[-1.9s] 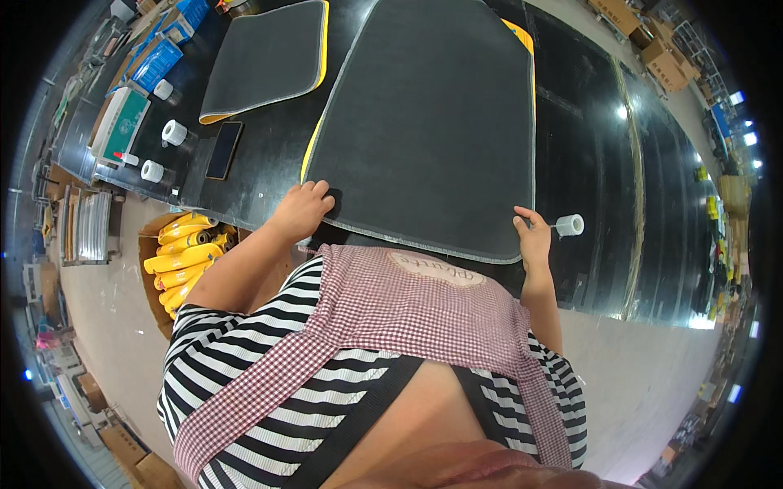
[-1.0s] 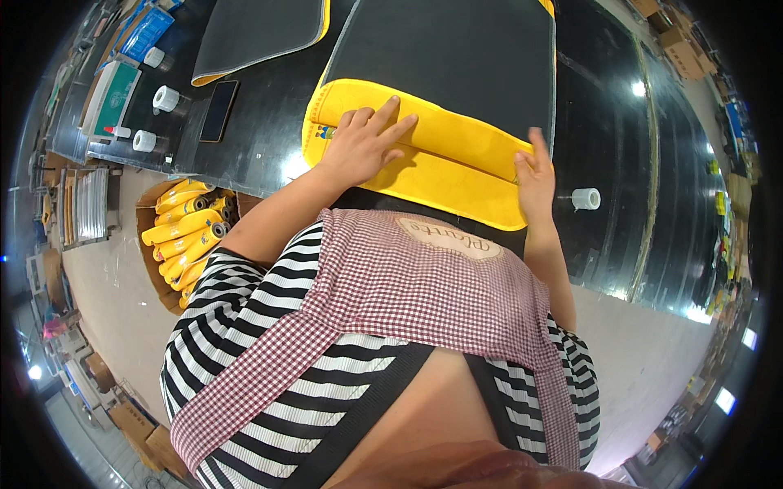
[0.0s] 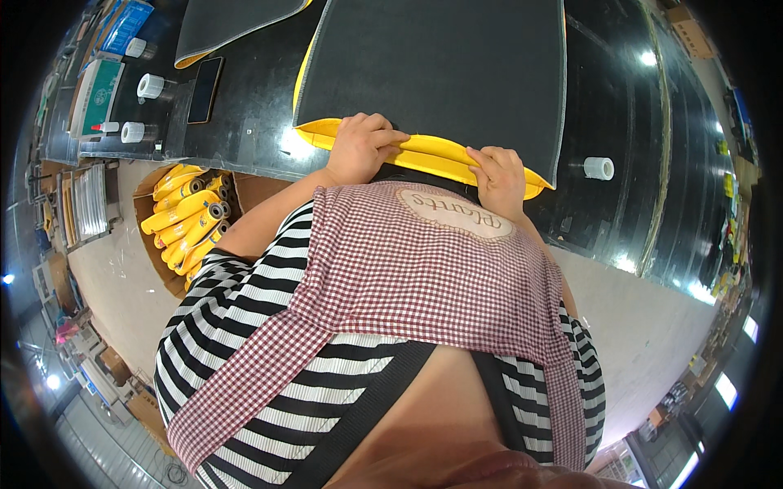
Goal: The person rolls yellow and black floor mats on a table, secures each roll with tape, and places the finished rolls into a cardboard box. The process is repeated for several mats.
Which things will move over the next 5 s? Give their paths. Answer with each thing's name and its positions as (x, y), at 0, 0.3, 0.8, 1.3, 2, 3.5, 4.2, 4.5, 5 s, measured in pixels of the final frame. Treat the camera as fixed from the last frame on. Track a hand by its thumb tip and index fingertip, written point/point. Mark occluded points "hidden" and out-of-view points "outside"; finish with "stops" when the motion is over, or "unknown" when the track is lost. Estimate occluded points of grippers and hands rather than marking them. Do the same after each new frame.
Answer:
yellow and black floor mat: (431, 86) (431, 88) (430, 88) (441, 36) (443, 21) (434, 10) outside (429, 42) (425, 69)
left hand: (395, 147)/(403, 136) (395, 146)/(402, 139) (398, 127)/(399, 122) (362, 123)/(372, 117) (360, 123)/(353, 118) (420, 65)/(412, 30) (433, 14)/(418, 1) (405, 94)/(395, 71) (316, 108)/(306, 92)
right hand: (475, 165)/(470, 151) (473, 166)/(470, 155) (480, 145)/(478, 142) (500, 163)/(479, 145) (509, 162)/(509, 152) (495, 86)/(515, 55) (513, 43)/(520, 27) (502, 122)/(507, 99) (534, 168)/(546, 151)

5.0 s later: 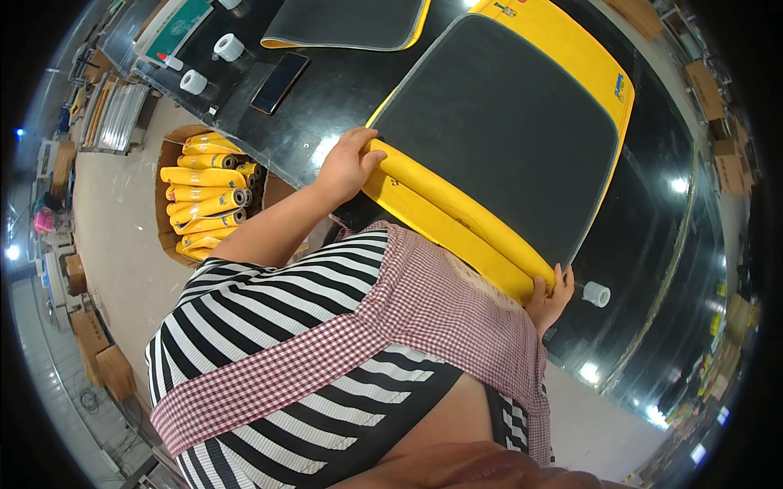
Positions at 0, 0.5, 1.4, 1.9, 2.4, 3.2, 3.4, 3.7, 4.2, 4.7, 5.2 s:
yellow and black floor mat: (487, 159) (487, 169) (514, 123) (534, 100) (486, 180) (481, 177) (495, 165) (508, 148) (519, 153) (477, 187) (482, 189)
roll of clear tape: (596, 293) (596, 293) (596, 293) (596, 293) (596, 293) (596, 293) (596, 293) (596, 293) (598, 292) (524, 201) (518, 204)
left hand: (378, 154)/(374, 133) (378, 158)/(380, 136) (505, 162)/(516, 125) (525, 115)/(526, 91) (461, 201)/(473, 168) (428, 185)/(446, 163) (494, 197)/(513, 157) (521, 156)/(526, 138) (501, 161)/(526, 140) (469, 204)/(492, 182) (515, 198)/(519, 189)
right hand: (542, 277)/(557, 265) (539, 272)/(558, 255) (544, 170)/(558, 148) (545, 135)/(565, 119) (507, 235)/(526, 210) (556, 260)/(568, 247) (583, 218)/(600, 209) (627, 246)/(633, 240) (603, 290)/(602, 283) (519, 192)/(519, 189) (501, 191)/(507, 177)

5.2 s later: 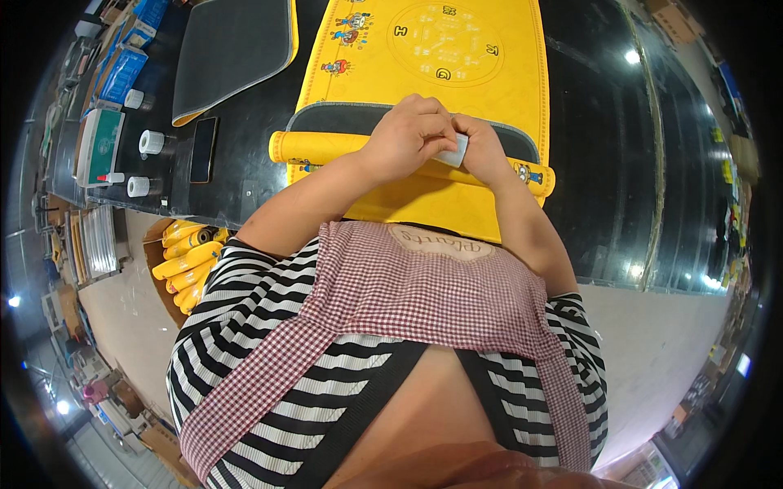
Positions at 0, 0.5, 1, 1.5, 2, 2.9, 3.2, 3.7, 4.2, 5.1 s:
yellow and black floor mat: (414, 153) (407, 168) (406, 154) (412, 97) (417, 106) (425, 55) (417, 155) (425, 83) (413, 56) (198, 271)
roll of clear tape: (451, 149) (419, 211) (413, 190) (422, 65) (432, 136) (434, 81) (429, 199) (442, 43) (451, 171) (583, 185)
left hand: (447, 145)/(447, 134) (405, 132)/(401, 118) (393, 176)/(400, 138) (402, 108)/(406, 78) (408, 128)/(406, 93) (415, 67)/(419, 42) (411, 161)/(415, 132) (420, 109)/(421, 70) (429, 77)/(412, 57) (183, 249)/(176, 267)
right hand: (434, 144)/(435, 128) (417, 194)/(435, 129) (418, 181)/(427, 128) (421, 73)/(421, 64) (432, 136)/(425, 112) (432, 89)/(427, 66) (428, 187)/(425, 159) (440, 51)/(439, 39) (463, 167)/(453, 146) (589, 173)/(584, 177)

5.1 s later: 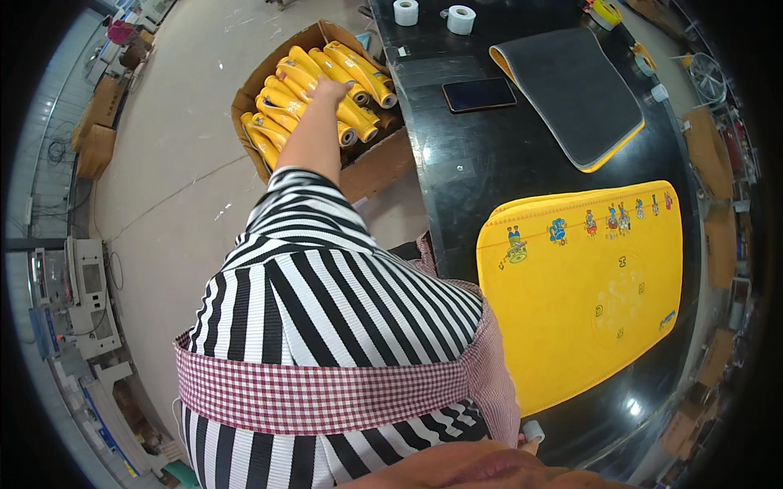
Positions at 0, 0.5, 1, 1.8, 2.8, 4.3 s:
yellow and black floor mat: (587, 293) (587, 293) (587, 293) (587, 293) (574, 294) (690, 271)
roll of clear tape: (532, 432) (537, 414) (534, 434) stops
left hand: (354, 80)/(328, 74) (530, 258)/(545, 254) (501, 331)/(536, 336) (504, 331)/(533, 331) (485, 227)/(507, 214) (699, 152)/(707, 158)
right hand: (539, 430)/(534, 428) (542, 408)/(531, 408) (466, 419)/(477, 430) (462, 416)/(475, 429) (505, 390)/(525, 399) (691, 415)/(704, 404)

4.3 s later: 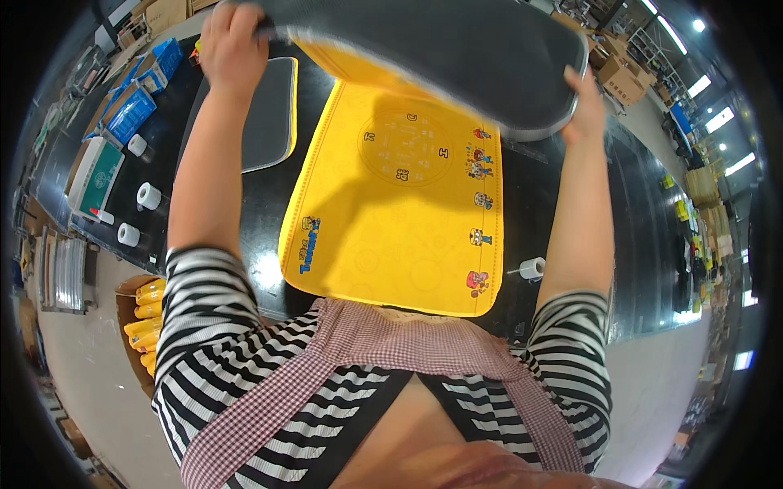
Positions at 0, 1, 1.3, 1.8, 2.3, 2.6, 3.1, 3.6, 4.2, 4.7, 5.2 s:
yellow and black floor mat: (422, 55) (406, 213) (406, 195) (398, 216) (396, 235) (396, 236) (397, 235) (394, 229) (399, 218) (401, 213) (404, 178)
left hand: (269, 38)/(274, 30) (320, 285)/(319, 279) (332, 213)/(332, 205) (369, 270)/(376, 246) (359, 298)/(369, 284) (362, 291)/(365, 285) (358, 282)/(361, 277) (334, 270)/(337, 265) (337, 266)/(334, 259) (365, 278)/(355, 240) (380, 194)/(373, 167)
right hand: (567, 74)/(562, 54) (505, 293)/(494, 287) (490, 253)/(496, 234) (448, 279)/(445, 259) (439, 308)/(437, 296) (441, 298)/(438, 294) (443, 292)/(445, 288) (466, 292)/(456, 282) (475, 282)/(473, 269) (450, 296)/(463, 262) (462, 246)/(466, 224)

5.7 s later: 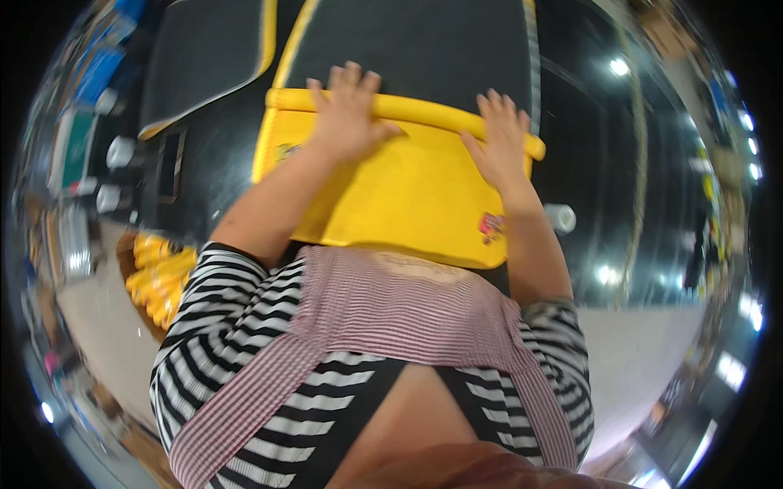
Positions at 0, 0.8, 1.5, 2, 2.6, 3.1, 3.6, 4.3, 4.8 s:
yellow and black floor mat: (410, 73) (423, 36) (383, 117) (401, 84) (395, 159) (389, 173) (384, 171) (403, 124) (408, 116)
left hand: (394, 124)/(374, 73) (401, 70)/(409, 44) (391, 182)/(396, 134) (402, 123)/(403, 82) (374, 189)/(372, 152) (269, 188)/(261, 174) (330, 215)/(339, 185) (406, 146)/(417, 106) (401, 137)/(413, 103)
right hand: (468, 130)/(484, 96) (470, 85)/(482, 62) (456, 173)/(466, 138) (440, 109)/(445, 80) (440, 201)/(446, 165) (516, 226)/(524, 206) (515, 207)/(524, 188) (449, 151)/(463, 119) (564, 208)/(558, 197)

